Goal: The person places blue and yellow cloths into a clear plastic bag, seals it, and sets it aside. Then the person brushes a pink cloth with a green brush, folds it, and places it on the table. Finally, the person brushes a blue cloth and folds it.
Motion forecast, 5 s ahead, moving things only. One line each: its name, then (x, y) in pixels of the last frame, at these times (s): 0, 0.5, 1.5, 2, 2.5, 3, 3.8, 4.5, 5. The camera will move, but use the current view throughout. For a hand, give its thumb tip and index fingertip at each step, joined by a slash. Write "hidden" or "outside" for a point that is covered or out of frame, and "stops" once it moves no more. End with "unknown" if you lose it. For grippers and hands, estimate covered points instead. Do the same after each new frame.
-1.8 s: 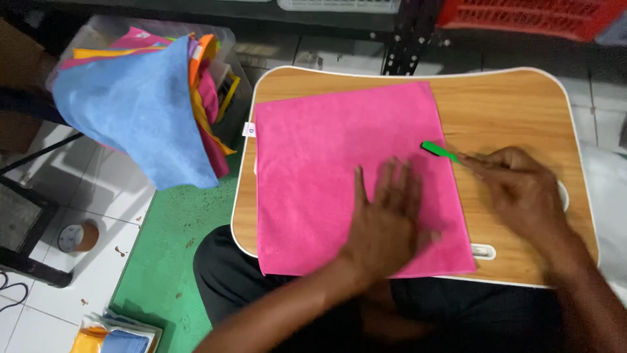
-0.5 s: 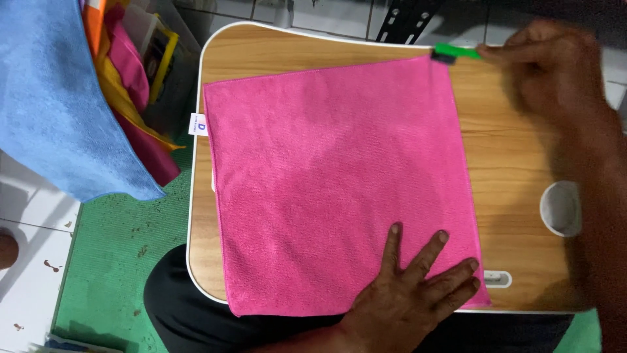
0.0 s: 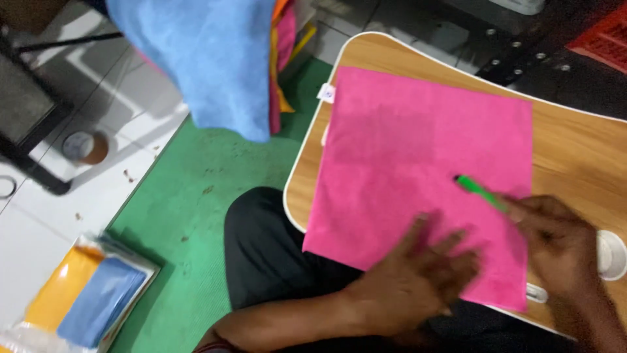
pink cloth: (423, 181) (418, 175) (427, 179) (434, 189) (447, 203) (484, 216) (524, 243) (470, 196) (501, 198)
green brush: (493, 200) (336, 203) (372, 85) (539, 136) outside outside hidden hidden hidden
left hand: (437, 329)/(480, 267) (345, 266)/(337, 226) (329, 255)/(337, 221) (315, 256)/(337, 228) (330, 250)/(347, 236) (373, 215)/(384, 179) (403, 128)/(400, 125) (401, 102)/(398, 74) (434, 191)/(429, 144)
right hand: (513, 218)/(504, 202) (379, 202)/(342, 200) (390, 87)/(379, 80) (552, 156)/(537, 125) (572, 259)/(596, 232) (437, 262)/(419, 242) outside (568, 151)/(598, 137) outside

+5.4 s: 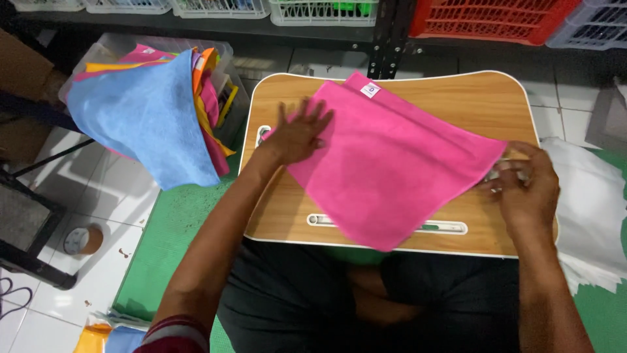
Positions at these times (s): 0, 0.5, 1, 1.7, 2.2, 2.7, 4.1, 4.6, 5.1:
pink cloth: (384, 162) (381, 163) (386, 168) (389, 162) (377, 162) (369, 162) stops
green brush: hidden (536, 171) (521, 171) (495, 171) (371, 167) (479, 121) (365, 162) (409, 128) (435, 113)
left hand: (326, 139)/(333, 108) (346, 225)/(355, 194) (321, 177)/(324, 141) (378, 138)/(377, 98) (332, 183)/(311, 147) (330, 179)/(307, 146) stops
right hand: (502, 164)/(510, 144) (548, 182)/(554, 182) unknown

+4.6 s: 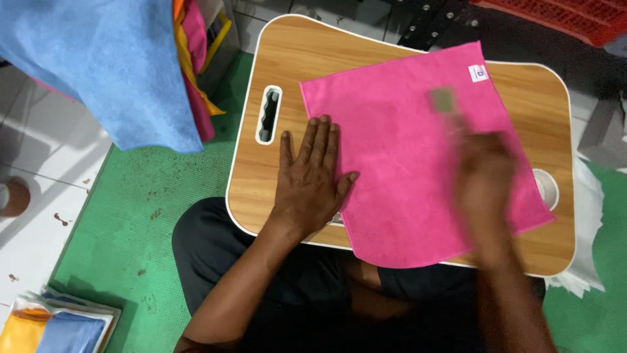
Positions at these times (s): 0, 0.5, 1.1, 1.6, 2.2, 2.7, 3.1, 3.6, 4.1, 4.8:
pink cloth: (421, 157) (417, 158) (415, 156) (419, 158) (422, 165) (424, 166) (435, 166) (434, 163) (437, 162) (432, 152)
green brush: (454, 120) (485, 108) (433, 77) (500, 60) (424, 81) (525, 150) (454, 167) (430, 185) (435, 205) (508, 215)
left hand: (357, 173)/(336, 126) (360, 172)/(336, 123) (354, 151)/(329, 106) (353, 132)/(332, 89) (357, 138)/(328, 88) (358, 165)/(331, 97) (384, 204)/(374, 139) (385, 205)/(372, 141) (383, 204)/(375, 141) (462, 158)/(463, 111)
right hand: (462, 134)/(451, 144) (479, 131)/(471, 119) (443, 104)/(432, 85) (496, 77)/(513, 76) (428, 93)/(419, 68) (524, 170)/(516, 153) (469, 192)/(456, 167) (457, 217)/(450, 206) (456, 233)/(449, 194) (511, 239)/(518, 212)

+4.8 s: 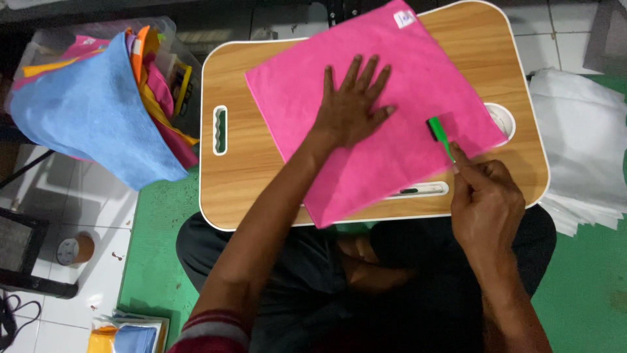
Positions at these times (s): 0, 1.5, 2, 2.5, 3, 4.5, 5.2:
pink cloth: (370, 113) (359, 109) (329, 116) (288, 130) (274, 127) (357, 127) (355, 133)
green brush: (449, 150) (490, 160) (417, 147) (378, 173) (295, 152) (483, 104) (479, 122)
left hand: (397, 109)/(388, 66) (349, 166)/(334, 123) (330, 220)/(317, 164) (255, 229)/(259, 209) (259, 220)/(260, 205) (283, 201)/(273, 195) (280, 203)/(277, 200)
right hand: (460, 173)/(454, 144) (505, 200)/(494, 158) (434, 157)/(421, 141) (389, 185)/(379, 169) (306, 141)/(283, 149) (489, 130)/(486, 97) (443, 206)/(435, 187)

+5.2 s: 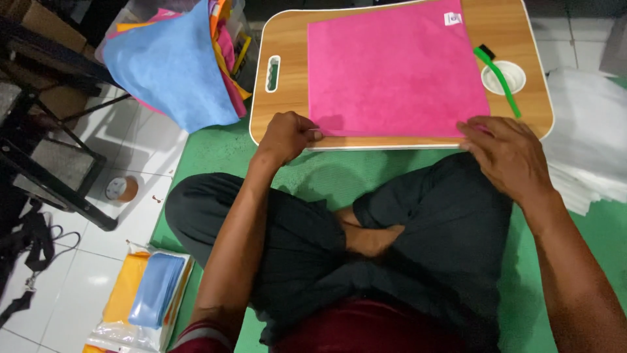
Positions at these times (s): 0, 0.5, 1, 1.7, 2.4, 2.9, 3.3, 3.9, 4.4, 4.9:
pink cloth: (394, 74) (367, 98) (373, 71) (367, 68) (367, 68) (369, 69) (365, 62) (368, 72) (370, 77) (333, 51)
left hand: (322, 136)/(318, 136) (291, 165)/(297, 162) (288, 59)/(291, 61) (284, 58)/(290, 54) (288, 43)/(291, 47) (298, 54)/(292, 57) (339, 96)/(345, 66) (336, 94)/(324, 66) (353, 98)/(352, 67) (316, 54)/(322, 59)
right hand: (464, 142)/(458, 125) (484, 149)/(467, 142) (460, 30)/(453, 26) (446, 35)/(432, 25) (449, 36)/(446, 37) (443, 25)/(432, 21) (398, 64)/(398, 36) (405, 105)/(423, 53) (438, 89)/(454, 87) (332, 72)/(328, 62)

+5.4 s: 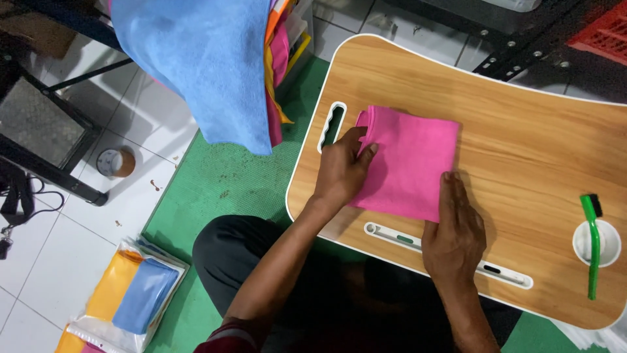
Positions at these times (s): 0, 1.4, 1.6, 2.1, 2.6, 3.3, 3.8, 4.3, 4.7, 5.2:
pink cloth: (407, 165) (405, 168) (408, 169) (444, 172) (441, 193) (428, 201) (431, 204) (428, 198) (425, 203) (569, 120)
left hand: (373, 144)/(370, 132) (400, 157)/(403, 128) (408, 147)/(415, 111) (418, 156)/(413, 142) (399, 189)/(412, 156) (382, 161)/(404, 169) (409, 210)/(435, 182) (405, 206)/(429, 176) (398, 202)/(398, 158) (534, 97)/(528, 70)
right hand: (436, 203)/(444, 175) (414, 200)/(461, 166) (421, 205)/(449, 195) (503, 181)/(473, 179) (471, 217)/(476, 195) (483, 220)/(457, 200) (495, 226)/(461, 207) (407, 240)/(431, 181) (445, 221)/(474, 192) (620, 128)/outside

